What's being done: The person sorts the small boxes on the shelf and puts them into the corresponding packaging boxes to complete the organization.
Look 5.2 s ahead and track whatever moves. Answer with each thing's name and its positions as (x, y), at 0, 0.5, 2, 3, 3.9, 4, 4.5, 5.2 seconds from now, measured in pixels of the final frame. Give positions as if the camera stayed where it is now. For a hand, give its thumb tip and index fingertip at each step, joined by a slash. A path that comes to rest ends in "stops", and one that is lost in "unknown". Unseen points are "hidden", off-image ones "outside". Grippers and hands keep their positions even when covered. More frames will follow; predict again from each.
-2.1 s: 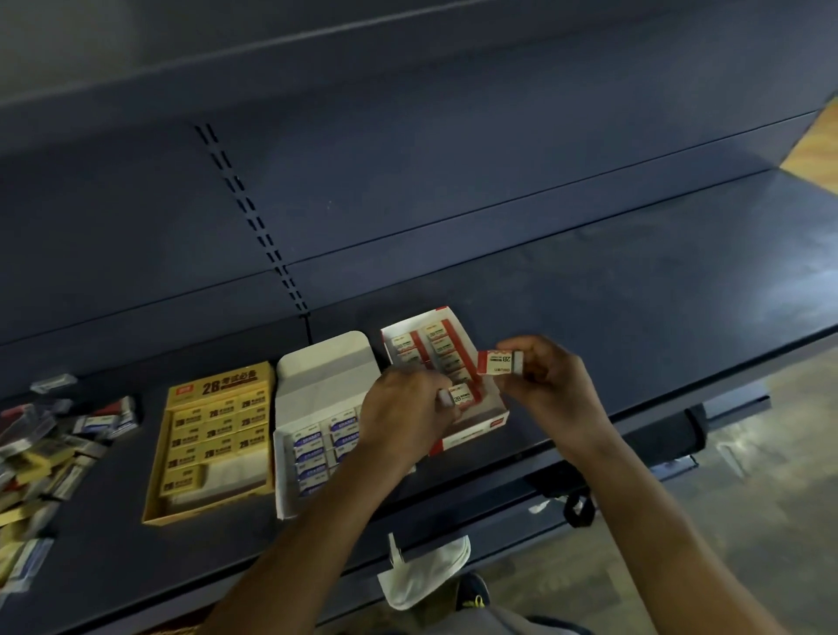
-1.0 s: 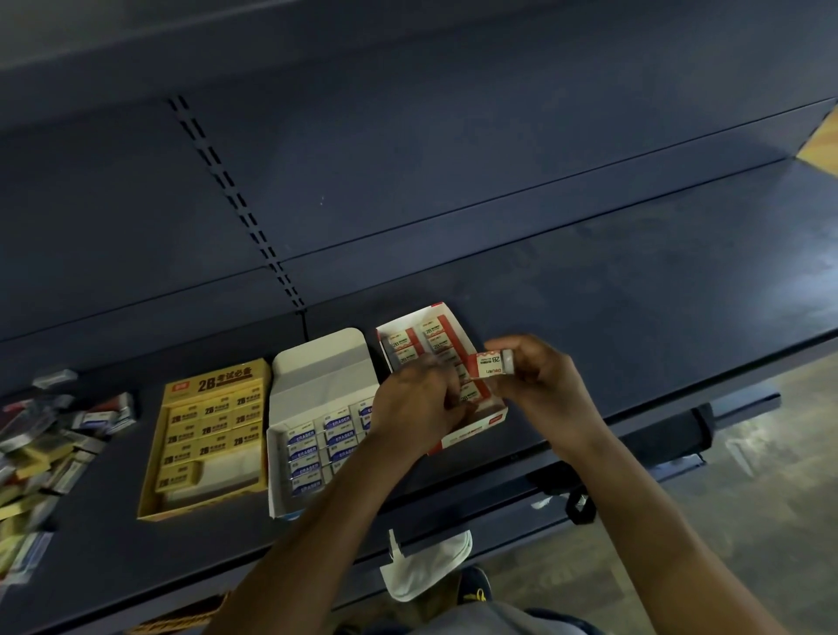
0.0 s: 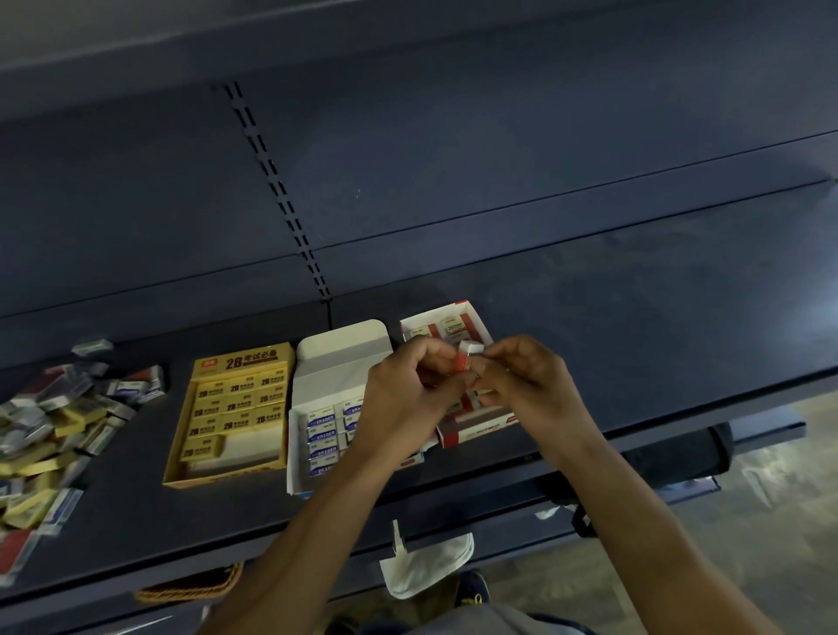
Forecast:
red and white eraser: (467, 355) (449, 381) hidden (450, 419) stops
red and white eraser: (13, 555) (13, 555) (13, 555) (13, 555) hidden hidden hidden (46, 503)
blue and white eraser: (60, 511) (60, 511) (60, 511) (60, 511) (60, 511) (60, 511) (71, 518) (115, 473)
left hand: (473, 373)/(465, 358) (433, 392)/(433, 376) (430, 403)/(439, 392) (267, 458)/(271, 427) (62, 553)/(54, 518) (39, 564)/(29, 532) (11, 553)/(3, 541) (72, 514)/(59, 480)
right hand: (471, 361)/(478, 355) (458, 389)/(453, 369) (448, 413)/(461, 419) (256, 439)/(253, 441) (69, 507)/(64, 489) (58, 511)/(46, 493) (62, 515)/(58, 497) (103, 485)/(101, 457)

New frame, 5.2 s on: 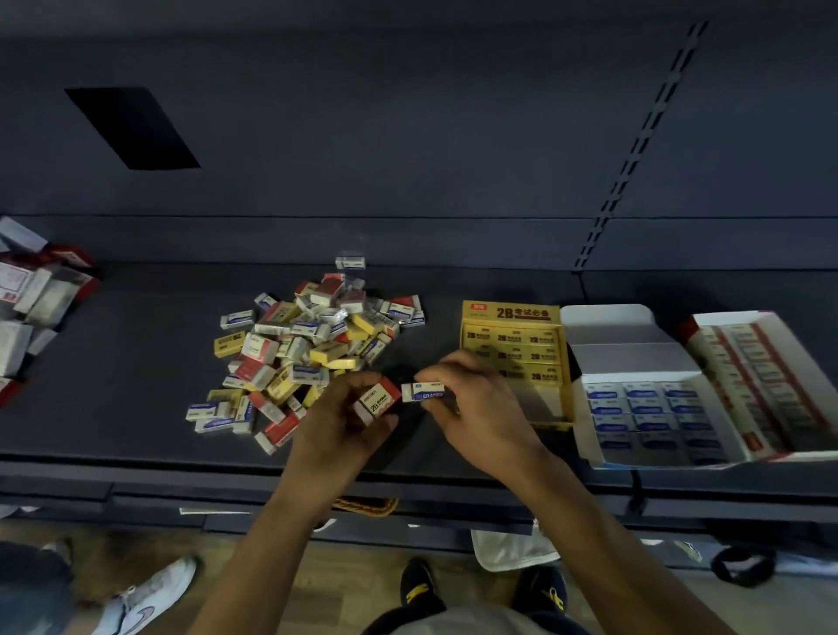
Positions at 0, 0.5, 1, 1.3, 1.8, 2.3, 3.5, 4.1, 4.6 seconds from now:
red and white eraser: (377, 401) (480, 391) (561, 396) (576, 403) (582, 404) (594, 409) (588, 416) (602, 416) (602, 420)
blue and white eraser: (423, 390) (523, 388) (640, 401) (644, 442) (641, 449) (637, 455) hidden (655, 462) hidden
left hand: (393, 417)/(385, 382) (481, 408)/(491, 383) (562, 407)/(563, 379) (582, 416)/(578, 387) (589, 418)/(584, 387) (594, 423)/(597, 391) (593, 430)/(590, 400) (602, 432)/(608, 400) (602, 435)/(604, 401)
right hand: (421, 398)/(415, 372) (525, 396)/(516, 374) (634, 413)/(625, 396) (653, 445)/(635, 428) (654, 445)/(654, 450) (646, 446)/(607, 446) (653, 449)/(623, 451) (660, 453)/(631, 448) (647, 457)/(635, 452)

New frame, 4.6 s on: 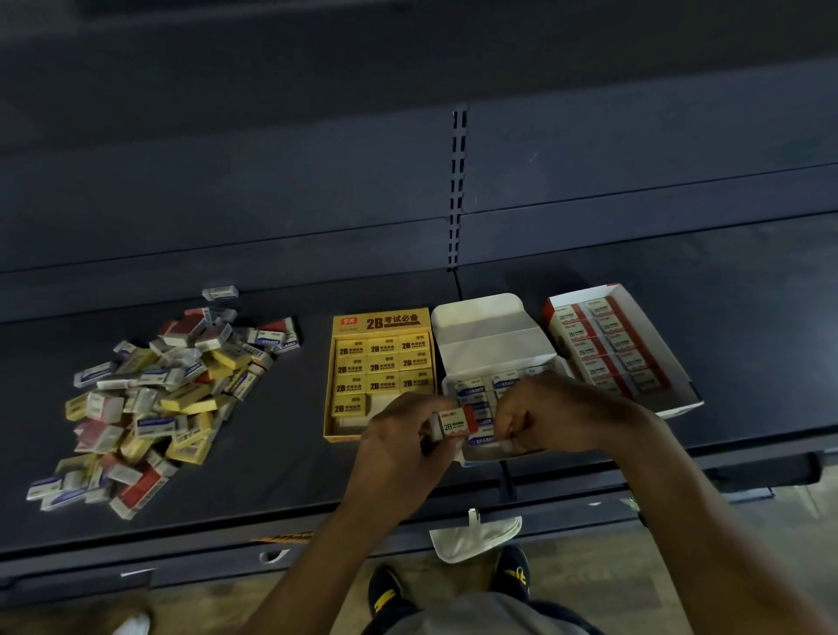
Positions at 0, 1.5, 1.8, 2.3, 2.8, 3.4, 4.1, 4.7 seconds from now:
red and white eraser: (454, 422) (529, 393) (587, 390) (674, 379) (691, 389) (682, 392) hidden hidden
left hand: (459, 435)/(458, 401) (524, 408)/(522, 378) (573, 402)/(571, 375) (612, 420)/(612, 381) (630, 439)/(622, 410) (647, 430)/(630, 413) (527, 435)/(524, 426) (529, 436)/(522, 426)
right hand: (507, 447)/(496, 444) (527, 404)/(523, 374) (566, 399)/(561, 373) (643, 389)/(626, 361) (675, 390)/(653, 363) (666, 397)/(639, 383) (657, 390)/(643, 390) (645, 391)/(640, 388)

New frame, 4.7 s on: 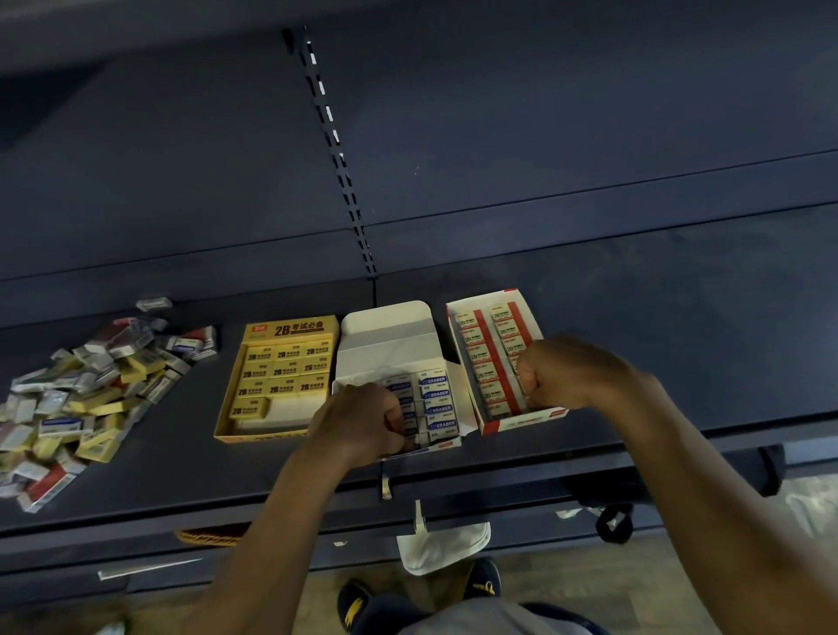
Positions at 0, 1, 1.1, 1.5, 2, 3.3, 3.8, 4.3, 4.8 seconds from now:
blue and white eraser: (62, 426) (62, 426) (62, 426) (62, 426) hidden (167, 403) (219, 395) (225, 399) (232, 375)
yellow 2B eraser: (109, 408) (109, 408) (109, 408) (109, 408) (104, 408) (222, 383) (282, 403) (276, 405) hidden
left hand: (409, 438)/(403, 428) (263, 427)/(263, 391) (236, 424)/(237, 394) (144, 442)/(142, 417) (67, 451)/(44, 408) (166, 417)/(156, 395) (222, 405)/(213, 391) (226, 413)/(217, 396) (244, 391)/(225, 374)
right hand: (527, 394)/(526, 392) (262, 401)/(263, 390) (235, 409)/(234, 394) (140, 433)/(141, 408) (85, 406)/(110, 386) (220, 390)/(211, 367) (280, 407)/(277, 386) (274, 412)/(272, 392) (238, 374)/(242, 364)

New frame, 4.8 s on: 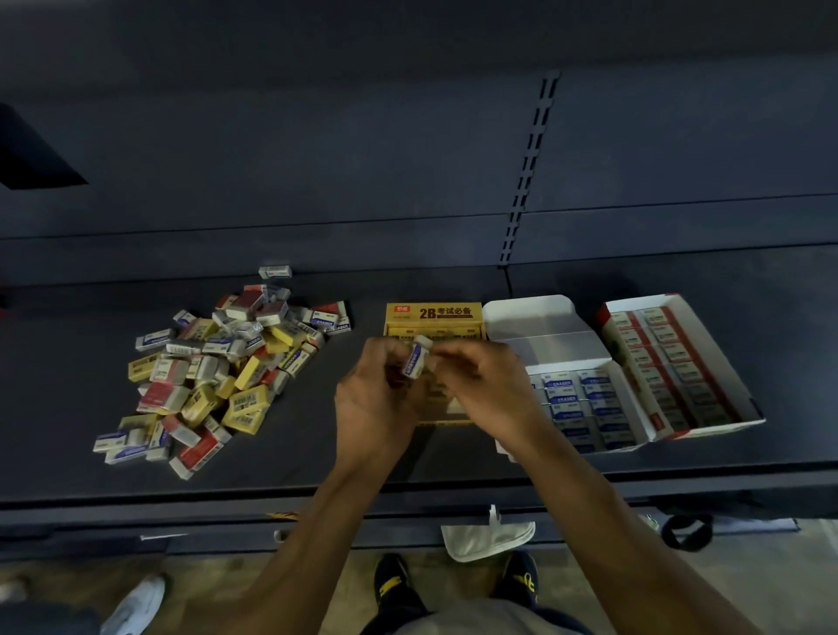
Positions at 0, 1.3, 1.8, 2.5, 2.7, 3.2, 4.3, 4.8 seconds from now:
blue and white eraser: (416, 357) (528, 443) hidden hidden hidden hidden hidden hidden
yellow 2B eraser: (249, 401) (249, 401) (249, 401) (249, 401) (249, 401) hidden (284, 374) (358, 366)
yellow 2B eraser: (249, 372) (249, 372) (249, 372) (249, 372) (249, 372) (249, 372) hidden (310, 383)
left hand: (423, 375)/(412, 356) (521, 436)/(522, 422) (522, 429)/(504, 390) (472, 392)/(468, 381) (428, 392)/(428, 380) (278, 417)/(278, 390) (251, 419)/(250, 397) (311, 402)/(306, 371)
right hand: (426, 357)/(419, 346) (539, 443)/(526, 440) (529, 436)/(526, 431) (485, 373)/(482, 371) (434, 378)/(431, 380) (319, 393)/(314, 378) (294, 387)/(271, 357) (371, 376)/(345, 343)

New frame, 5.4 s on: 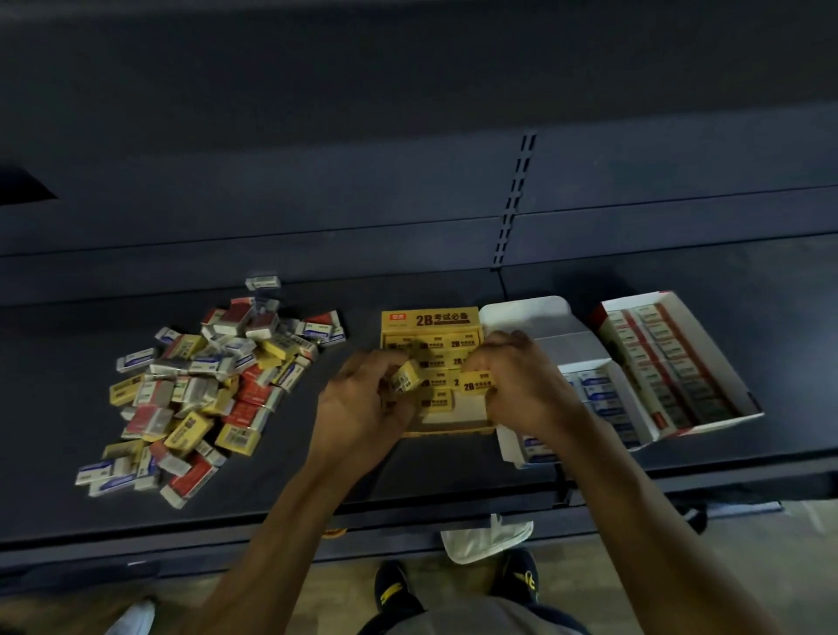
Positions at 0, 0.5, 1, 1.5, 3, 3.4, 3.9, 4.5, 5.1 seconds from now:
yellow 2B eraser: (475, 381) (467, 398) stops
yellow 2B eraser: (406, 377) (413, 380) (422, 394) hidden hidden hidden hidden hidden hidden
yellow 2B eraser: (237, 439) (237, 439) (237, 439) (237, 439) (237, 439) (237, 439) (238, 439) (263, 432) (323, 401)
red and white eraser: (189, 481) (189, 481) (189, 481) (189, 481) (189, 481) (189, 481) (176, 464) (185, 441) (275, 416)
left hand: (410, 395)/(408, 358) (415, 395)/(417, 369) (422, 407)/(424, 379) (466, 408)/(473, 390) (325, 429)/(326, 415) (210, 468)/(186, 447) (186, 468)/(158, 453) (194, 447)/(169, 440) (281, 427)/(264, 404)
right hand: (487, 387)/(459, 358) (470, 397)/(455, 384) (477, 380)/(462, 364) (481, 369)/(469, 363) (342, 406)/(328, 394) (248, 456)/(236, 423) (250, 448)/(244, 426) (262, 447)/(253, 426) (331, 389)/(315, 387)

